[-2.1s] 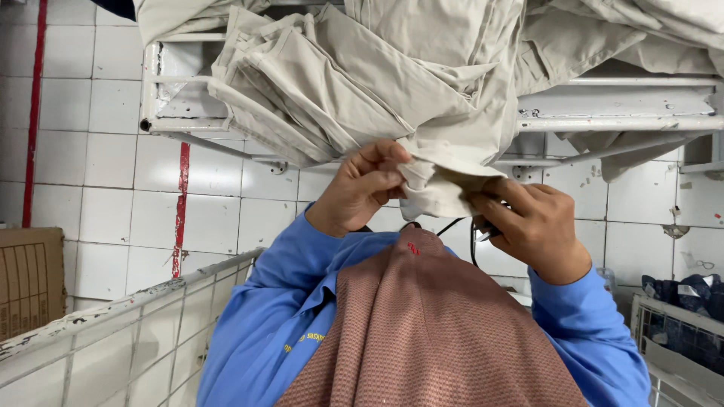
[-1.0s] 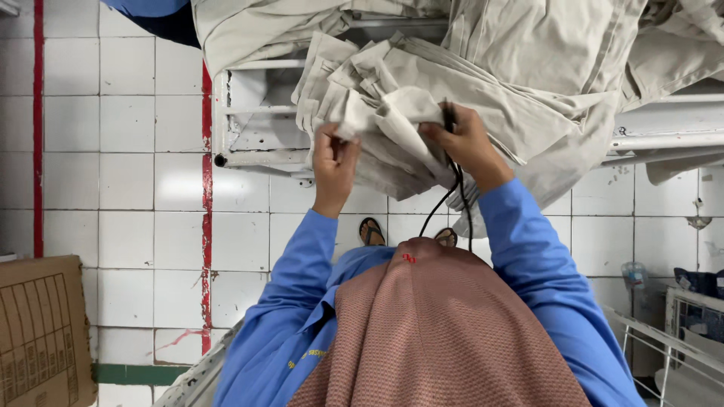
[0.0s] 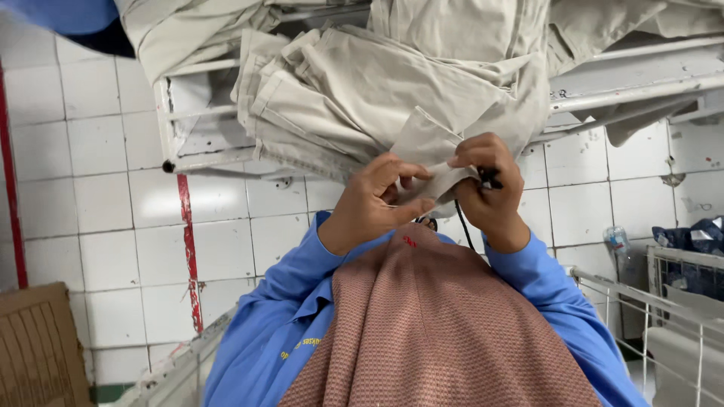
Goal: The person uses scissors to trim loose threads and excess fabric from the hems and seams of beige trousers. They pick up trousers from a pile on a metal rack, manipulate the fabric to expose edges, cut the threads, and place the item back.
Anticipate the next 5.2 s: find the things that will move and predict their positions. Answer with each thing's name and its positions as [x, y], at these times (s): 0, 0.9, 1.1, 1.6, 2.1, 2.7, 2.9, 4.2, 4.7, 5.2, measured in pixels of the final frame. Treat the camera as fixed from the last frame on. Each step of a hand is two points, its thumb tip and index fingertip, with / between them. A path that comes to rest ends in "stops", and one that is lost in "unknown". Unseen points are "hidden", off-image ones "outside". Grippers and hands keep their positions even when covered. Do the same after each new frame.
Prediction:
black thread scissors on a cord: [489, 177] [498, 164] [490, 159] [429, 210] [404, 222] [423, 222] [428, 221] [461, 201] [545, 217] [517, 181]
beige trousers 2: [436, 158] [426, 147] [423, 146] [404, 154] [399, 165] [409, 169] [410, 172] [428, 183] [463, 177] hidden
beige trousers 3: hidden hidden hidden hidden hidden hidden hidden [369, 103] [379, 91] [464, 122]
left hand: [430, 200]/[429, 171] [371, 189]/[369, 174] [368, 180]/[373, 166] [378, 182]/[390, 186] [379, 194]/[371, 175] [393, 206]/[388, 192] [394, 207]/[397, 199] [355, 172]/[355, 169] [335, 63]/[315, 72] [456, 151]/[456, 150]
right hand: [469, 165]/[451, 161] [462, 152]/[474, 155] [447, 153]/[458, 156] [402, 182]/[403, 188] [381, 192]/[382, 198] [408, 199]/[399, 198] [415, 194]/[407, 199] [447, 196]/[435, 187] [542, 216]/[533, 200] [509, 175]/[504, 142]

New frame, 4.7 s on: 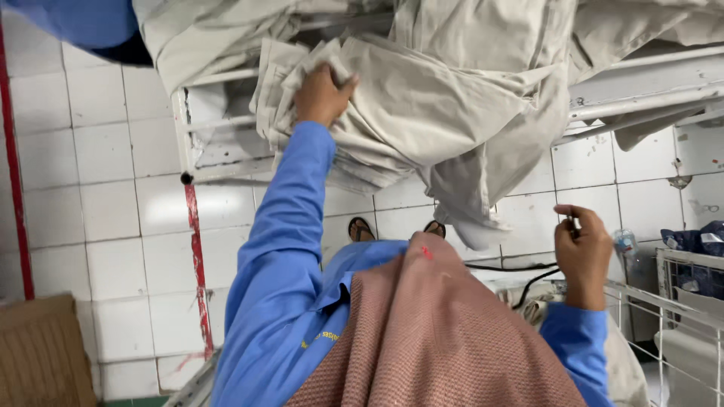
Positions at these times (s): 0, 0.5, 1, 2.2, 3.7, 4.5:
black thread scissors on a cord: [572, 226] [553, 193] [559, 174] [627, 171] [611, 197] [498, 212]
beige trousers 3: [402, 102] [505, 137] [525, 177] [551, 175] [544, 177] [482, 168]
beige trousers 4: hidden hidden hidden hidden [473, 97] [385, 84]
left hand: [358, 75]/[337, 84] [497, 166]/[495, 165] [511, 240]/[489, 225] [532, 218]/[514, 174] [464, 189]/[469, 199] [323, 55]/[297, 56]
right hand: [569, 225]/[560, 210] [546, 188]/[538, 154] [542, 166]/[545, 158] [590, 174]/[590, 170] [589, 171]/[591, 179] [493, 220]/[495, 209]

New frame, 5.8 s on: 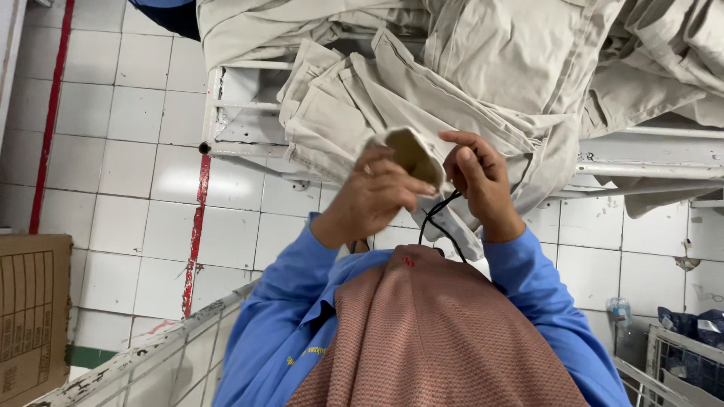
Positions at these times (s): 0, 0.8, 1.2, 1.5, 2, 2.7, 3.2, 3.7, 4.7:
black thread scissors on a cord: [464, 172] [541, 247] [559, 263] [568, 206] [508, 254] [524, 237] [581, 204] [599, 198] [466, 249]
beige trousers 4: [416, 147] [469, 220] [490, 230] [496, 219] [463, 240] [485, 219] hidden hidden hidden
beige trousers 5: hidden hidden hidden hidden [434, 129] [465, 101] [513, 204] [525, 216] [472, 212]
beige trousers 6: hidden hidden hidden hidden hidden hidden hidden [443, 169] [375, 143]
left hand: [420, 198]/[413, 209] [423, 250]/[417, 243] [457, 256]/[447, 252] [451, 236]/[441, 243] [376, 130]/[363, 116] [437, 92]/[444, 80] [495, 215]/[514, 212] [517, 213]/[546, 223] [344, 141]/[336, 129]
right hand: [466, 148]/[447, 134] [525, 231]/[528, 229] [536, 243]/[554, 251] [527, 205]/[532, 200] [498, 257]/[498, 251] [497, 229]/[494, 215] [607, 203]/[558, 150] [569, 198]/[580, 132] [470, 255]/[467, 253]

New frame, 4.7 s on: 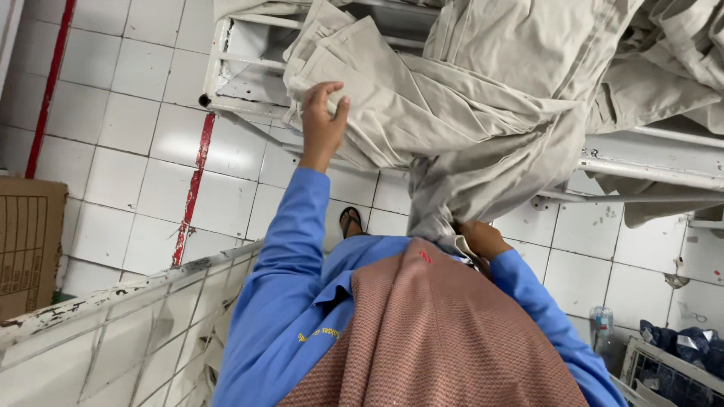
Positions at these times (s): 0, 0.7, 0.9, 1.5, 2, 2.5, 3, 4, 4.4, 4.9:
black thread scissors on a cord: [458, 228] [494, 215] [520, 187] [482, 183] [504, 185] [523, 156] [534, 185] [513, 208] [468, 243] [476, 222]
beige trousers 6: [379, 102] [418, 120] [442, 128] [432, 163] [442, 163] [456, 158] [452, 142] [455, 158] [465, 195] [480, 184]
beige trousers 7: hidden hidden hidden hidden hidden hidden hidden [386, 76] [386, 76] [427, 64]
left hand: [347, 98]/[341, 85] [403, 145]/[391, 148] [421, 166]/[412, 172] [432, 227]/[428, 187] [392, 170]/[395, 158] [412, 159]/[416, 136] [425, 171]/[422, 142] [460, 202]/[468, 155] [355, 100]/[340, 80] [404, 62]/[396, 53]
right hand: [461, 234]/[459, 233] [498, 216]/[503, 215] [498, 182]/[494, 157] [456, 179]/[454, 150] [482, 172]/[485, 168] [512, 145]/[501, 158] [511, 171]/[534, 151] [470, 211]/[503, 171] [471, 251]/[473, 249] [462, 221]/[465, 213]

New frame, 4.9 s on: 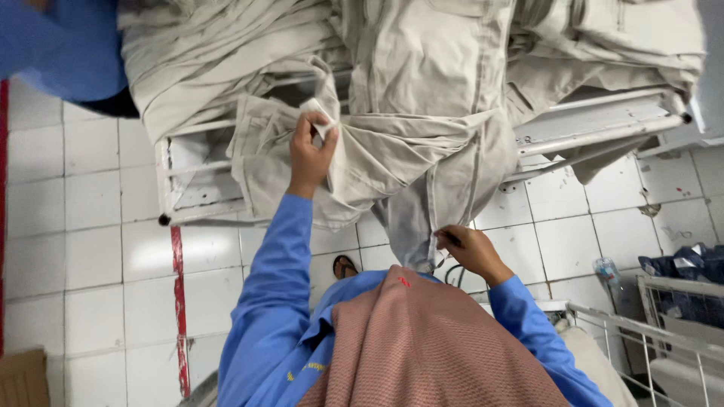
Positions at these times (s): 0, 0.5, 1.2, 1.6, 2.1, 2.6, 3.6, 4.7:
black thread scissors on a cord: [451, 239] [517, 205] [507, 218] [543, 207] [505, 185] [456, 165] [475, 225] [493, 219]
beige trousers 7: [351, 141] [459, 198] [460, 216] [482, 218] [439, 215] [412, 195] [423, 189] [447, 191]
left hand: [333, 130]/[323, 125] [471, 260]/[491, 259] [408, 238]/[413, 263] [444, 236]/[455, 225] [392, 215]/[403, 217] [418, 212]/[414, 191] [416, 219]/[415, 217] [465, 225]/[453, 221]
right hand: [439, 242]/[439, 233] [488, 209]/[480, 183] [491, 206]/[496, 205] [509, 205]/[512, 202] [476, 188]/[466, 184] [423, 162]/[419, 155] [443, 213]/[453, 207] [483, 217]/[487, 208]

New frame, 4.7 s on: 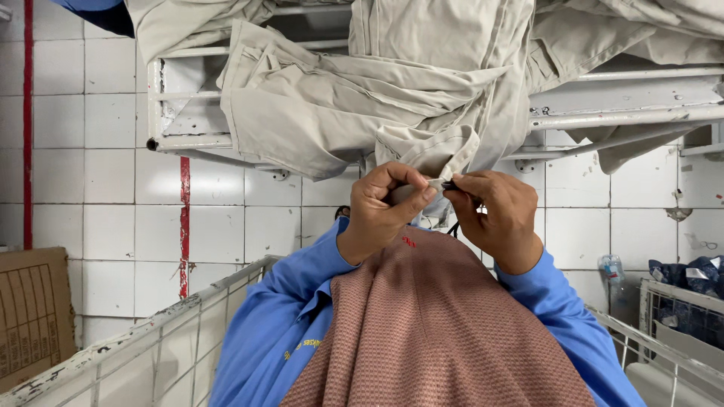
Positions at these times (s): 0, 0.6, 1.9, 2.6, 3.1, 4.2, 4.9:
black thread scissors on a cord: [458, 189] [466, 194] [468, 229] [462, 141] [403, 178] [439, 144] [407, 127]
beige trousers 7: [430, 156] [435, 159] [427, 174] hidden hidden hidden hidden
beige trousers 8: hidden [291, 125] [299, 130] [387, 156] [356, 181] [382, 176] [359, 161]
left hand: [431, 192]/[420, 187] [417, 183]/[406, 177] [256, 151]/[244, 158] [394, 199]/[414, 194] [386, 215]/[366, 191] [349, 191]/[366, 177] [326, 174]/[327, 169]
right hand: [447, 185]/[454, 176] [448, 196]/[465, 174] [463, 238]/[464, 226] [439, 147]/[429, 115] [372, 180]/[376, 170] [426, 155]/[424, 164] [394, 134]/[382, 132]

